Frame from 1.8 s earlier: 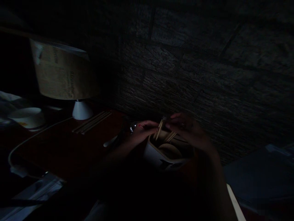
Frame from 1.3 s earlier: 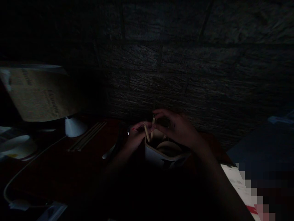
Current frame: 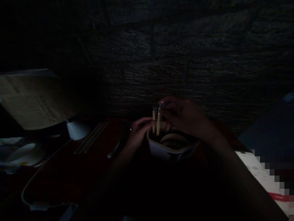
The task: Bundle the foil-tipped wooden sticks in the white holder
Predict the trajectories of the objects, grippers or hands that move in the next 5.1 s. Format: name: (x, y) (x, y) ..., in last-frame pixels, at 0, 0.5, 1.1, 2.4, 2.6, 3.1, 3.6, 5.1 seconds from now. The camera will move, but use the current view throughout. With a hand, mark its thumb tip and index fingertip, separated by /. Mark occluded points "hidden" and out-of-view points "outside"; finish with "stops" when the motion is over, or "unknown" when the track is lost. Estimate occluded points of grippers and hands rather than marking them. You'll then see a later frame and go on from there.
right hand: (161, 111)/(157, 106) (160, 115)/(155, 108) (160, 118)/(155, 106) (158, 118)/(153, 108) (158, 118)/(153, 106) (160, 117)/(155, 104) (175, 118)/(169, 107) (162, 115)/(162, 112)

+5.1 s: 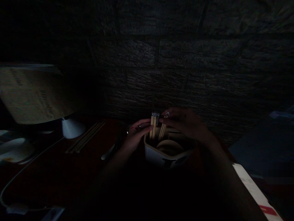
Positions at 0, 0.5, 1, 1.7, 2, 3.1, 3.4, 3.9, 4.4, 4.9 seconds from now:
left hand: (152, 126)/(151, 119) (153, 127)/(152, 120) (155, 106)/(154, 92) (156, 121)/(157, 105) (156, 123)/(157, 109) (157, 124)/(158, 115) (157, 124)/(158, 116) stops
right hand: (161, 121)/(161, 117) (164, 125)/(161, 122) (166, 124)/(161, 119) (164, 122)/(161, 118) (165, 117)/(162, 115) (165, 117)/(162, 116) (161, 121)/(159, 119) (160, 119)/(158, 117) (160, 120)/(158, 118) (158, 120)/(155, 118)

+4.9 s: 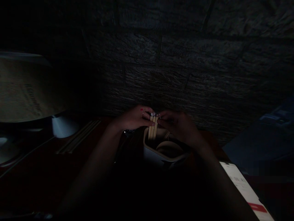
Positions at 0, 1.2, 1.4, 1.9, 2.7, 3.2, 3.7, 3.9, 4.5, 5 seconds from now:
left hand: (156, 125)/(156, 119) (154, 125)/(154, 124) (155, 125)/(154, 124) (156, 126)/(155, 126) (161, 128)/(152, 131) stops
right hand: (159, 121)/(155, 119) (159, 122)/(156, 117) (159, 123)/(156, 116) (158, 123)/(156, 121) (163, 126)/(162, 111) (169, 126)/(166, 123) (167, 118)/(164, 114) (162, 123)/(160, 118) (161, 122)/(164, 114) (161, 124)/(161, 115)

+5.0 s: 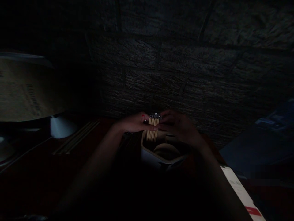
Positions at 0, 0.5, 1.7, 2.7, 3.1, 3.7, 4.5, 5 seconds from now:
left hand: (158, 131)/(149, 132) (157, 132)/(154, 133) (153, 125)/(155, 119) (153, 127)/(155, 119) (156, 123)/(155, 115) stops
right hand: (158, 127)/(158, 118) (158, 128)/(156, 119) (155, 129)/(153, 120) (155, 132)/(151, 121) (160, 129)/(156, 123) (159, 129)/(155, 125) (158, 130)/(154, 125) (156, 133)/(152, 128)

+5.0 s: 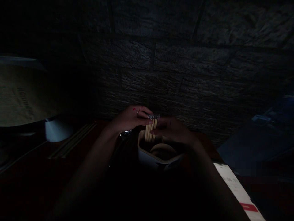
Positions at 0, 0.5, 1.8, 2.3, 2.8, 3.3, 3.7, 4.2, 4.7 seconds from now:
left hand: (153, 123)/(153, 116) (151, 125)/(152, 117) (154, 128)/(154, 123) (154, 128)/(154, 125) (154, 127)/(153, 124) (154, 127)/(154, 124) (153, 128)/(154, 124) (154, 127)/(154, 125) (153, 128)/(154, 127)
right hand: (152, 133)/(148, 129) (151, 133)/(149, 133) (152, 134)/(152, 136) (157, 130)/(155, 132) (160, 128)/(157, 129) (156, 130)/(155, 130) (157, 129)/(155, 129) (155, 129)/(154, 130) (155, 131)/(154, 132)

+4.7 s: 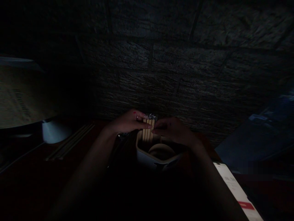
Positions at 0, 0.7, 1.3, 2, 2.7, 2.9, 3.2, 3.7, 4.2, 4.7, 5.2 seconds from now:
left hand: (152, 128)/(152, 127) (145, 127)/(145, 127) (148, 126)/(147, 127) (149, 128)/(148, 129) (150, 130)/(150, 129) (151, 130)/(149, 131) (151, 130)/(150, 130) (154, 125)/(153, 116) (154, 123)/(153, 110) (153, 125)/(153, 115) (150, 122)/(150, 117)
right hand: (154, 131)/(153, 132) (150, 133)/(145, 127) (150, 131)/(145, 128) (149, 132)/(146, 130) (150, 132)/(146, 130) (150, 132)/(147, 131) (151, 133)/(148, 130) (155, 131)/(152, 127) (154, 133)/(151, 129) stops

